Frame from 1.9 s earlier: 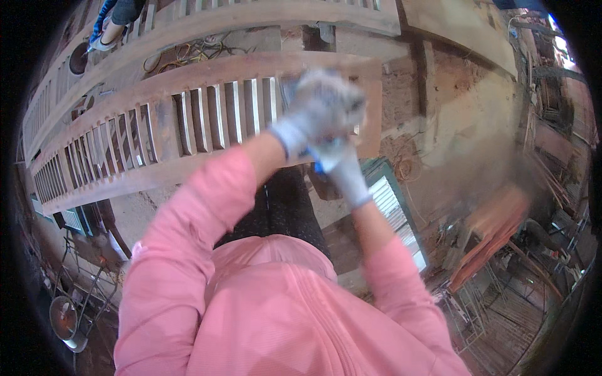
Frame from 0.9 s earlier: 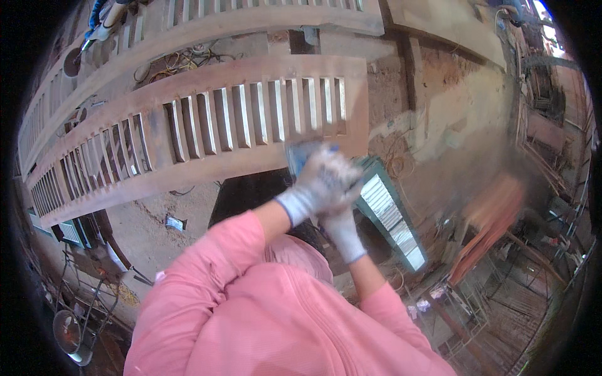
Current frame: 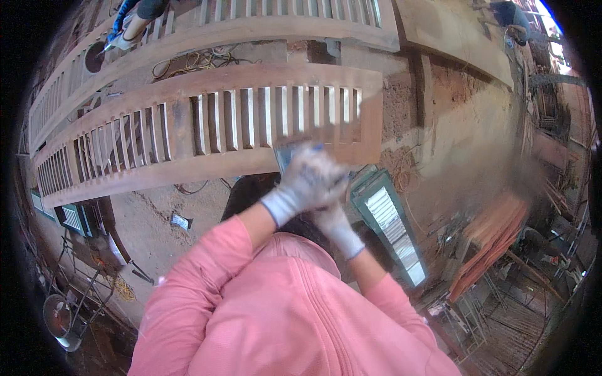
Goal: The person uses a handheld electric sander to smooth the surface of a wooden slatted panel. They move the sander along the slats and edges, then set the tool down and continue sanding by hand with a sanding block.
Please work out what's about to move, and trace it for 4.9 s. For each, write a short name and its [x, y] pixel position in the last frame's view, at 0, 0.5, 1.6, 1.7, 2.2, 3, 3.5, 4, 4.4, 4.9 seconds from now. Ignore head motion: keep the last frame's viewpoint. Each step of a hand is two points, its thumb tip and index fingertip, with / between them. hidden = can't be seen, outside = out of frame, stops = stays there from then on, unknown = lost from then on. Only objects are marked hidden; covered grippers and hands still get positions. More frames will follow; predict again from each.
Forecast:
blue handheld electric sander: [301, 173] [288, 100] [286, 171] [284, 180] [280, 105] [293, 100] [293, 157] [273, 145] [263, 146] [266, 164]
left hand: [342, 182]/[343, 170] [333, 77]/[328, 67] [324, 175]/[323, 165] [324, 189]/[324, 178] [318, 79]/[314, 72] [345, 73]/[341, 66] [340, 163]/[337, 154] [314, 139]/[314, 125] [300, 138]/[299, 121] [303, 169]/[302, 156]
right hand: [303, 206]/[312, 186] [286, 115]/[292, 110] [287, 204]/[298, 182] [288, 213]/[301, 193] [277, 120]/[285, 108] [295, 107]/[300, 97] [302, 189]/[312, 173] [282, 175]/[286, 157] [275, 176]/[277, 161] [279, 194]/[286, 174]

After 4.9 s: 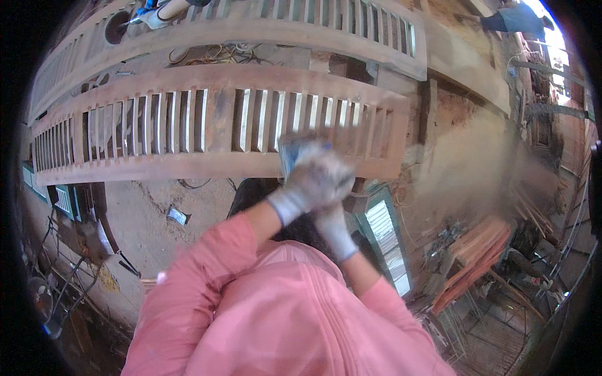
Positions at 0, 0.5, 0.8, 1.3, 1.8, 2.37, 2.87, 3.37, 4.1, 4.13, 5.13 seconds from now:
blue handheld electric sander: [305, 169] [316, 110] [305, 166] [315, 117] [284, 183] [286, 122] [290, 128] [271, 168] [271, 160] [266, 168] [246, 163]
left hand: [349, 179]/[348, 167] [369, 86]/[362, 79] [349, 175]/[350, 161] [367, 96]/[358, 89] [325, 194]/[329, 180] [334, 92]/[333, 80] [335, 110]/[335, 96] [309, 167]/[313, 152] [299, 127]/[301, 104] [295, 145]/[298, 124] [273, 144]/[273, 123]
right hand: [308, 200]/[315, 180] [314, 116]/[320, 102] [306, 197]/[312, 177] [314, 125]/[320, 112] [289, 217]/[299, 200] [285, 127]/[292, 117] [288, 142]/[292, 132] [272, 200]/[280, 191] [266, 164]/[277, 148] [265, 180]/[276, 163] [242, 181]/[255, 164]

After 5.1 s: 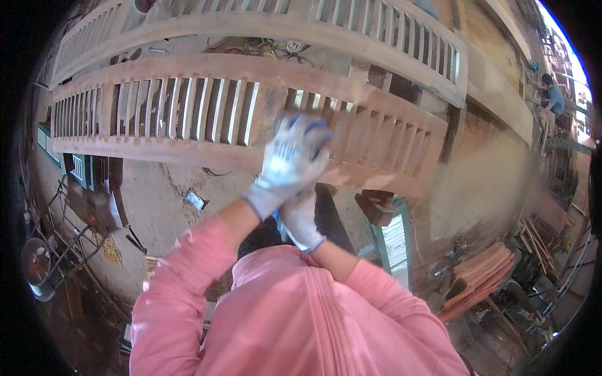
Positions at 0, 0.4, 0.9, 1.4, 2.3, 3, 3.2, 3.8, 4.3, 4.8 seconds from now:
blue handheld electric sander: [292, 164] [311, 98] [276, 180] [355, 187] [258, 169] [388, 195] [377, 196] [258, 185] [244, 183] [367, 197]
left hand: [323, 150]/[326, 130] [350, 68]/[343, 49] [289, 179]/[289, 165] [395, 207]/[390, 191] [258, 191]/[272, 158] [416, 218]/[419, 208] [405, 217]/[411, 205] [268, 216]/[273, 188] [246, 211]/[249, 178] [397, 222]/[401, 214]
right hand: [282, 180]/[296, 165] [304, 102]/[315, 90] [282, 206]/[297, 163] [373, 214]/[375, 206] [272, 178]/[272, 152] [409, 218]/[406, 201] [399, 218]/[396, 197] [282, 204]/[277, 166] [261, 198]/[256, 162] [390, 221]/[388, 210]

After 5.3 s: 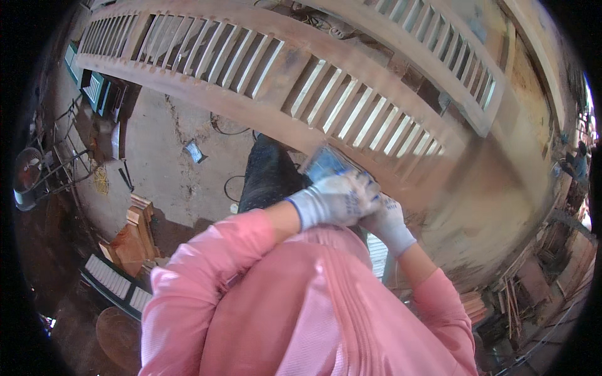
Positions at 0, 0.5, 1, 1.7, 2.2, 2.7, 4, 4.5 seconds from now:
blue handheld electric sander: [337, 179] [322, 158] [268, 126] [286, 130] [268, 124] [252, 110] [291, 120] [263, 117]
left hand: [356, 214]/[370, 199] [352, 195]/[357, 177] [288, 112]/[280, 115] [306, 120]/[294, 123] [278, 110]/[268, 113] [264, 91]/[258, 96] [318, 106]/[307, 102] [271, 97]/[263, 103]
right hand: [355, 210]/[358, 202] [354, 191]/[353, 180] [304, 148]/[304, 142] [318, 152]/[310, 127] [310, 143]/[300, 122] [296, 136]/[302, 131] [319, 145]/[325, 137] [303, 142]/[301, 122]

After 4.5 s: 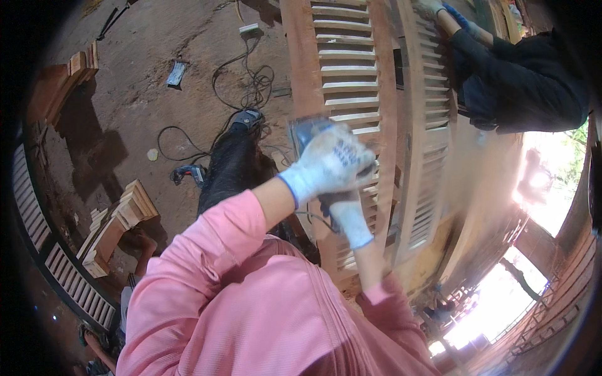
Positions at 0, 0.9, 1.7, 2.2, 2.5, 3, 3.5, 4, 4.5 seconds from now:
blue handheld electric sander: [318, 154] [311, 137] [304, 79] [323, 215] [321, 202] [316, 168] [392, 140] [324, 154] [385, 147]
left hand: [368, 173]/[356, 167] [364, 151]/[352, 145] [363, 70]/[350, 60] [355, 253]/[351, 245] [351, 243]/[349, 234] [347, 197]/[354, 190] [421, 157]/[423, 149] [350, 184]/[357, 181] [417, 166]/[421, 158]
right hand: [313, 192]/[319, 174] [308, 176]/[316, 152] [300, 96]/[308, 108] [315, 230]/[318, 221] [314, 235]/[319, 221] [282, 173]/[298, 176] [381, 133]/[382, 137] [281, 147]/[304, 170] [373, 134]/[370, 139]

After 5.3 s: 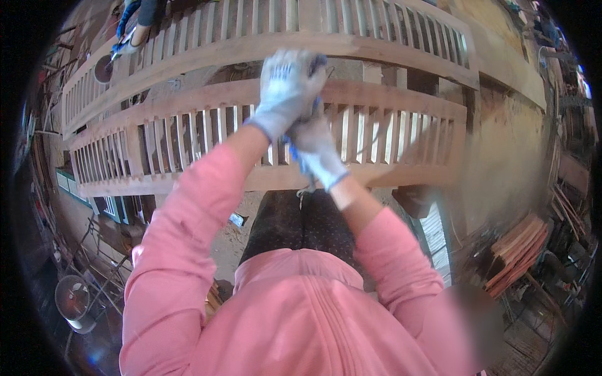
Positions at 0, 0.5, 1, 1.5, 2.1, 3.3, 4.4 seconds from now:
blue handheld electric sander: [297, 107] [297, 188] [307, 98] [307, 164] [302, 186] [294, 115] [308, 154]
left hand: [318, 71]/[314, 61] [329, 188]/[328, 175] [335, 65]/[330, 55] [334, 149]/[332, 136] [333, 174]/[332, 162] [320, 82]/[315, 71] [336, 136]/[334, 126]
right hand: [282, 124]/[304, 100] [298, 222]/[317, 191] [299, 118]/[311, 102] [302, 190]/[321, 163] [305, 213]/[321, 185] [290, 134]/[311, 107] [309, 183]/[323, 158]

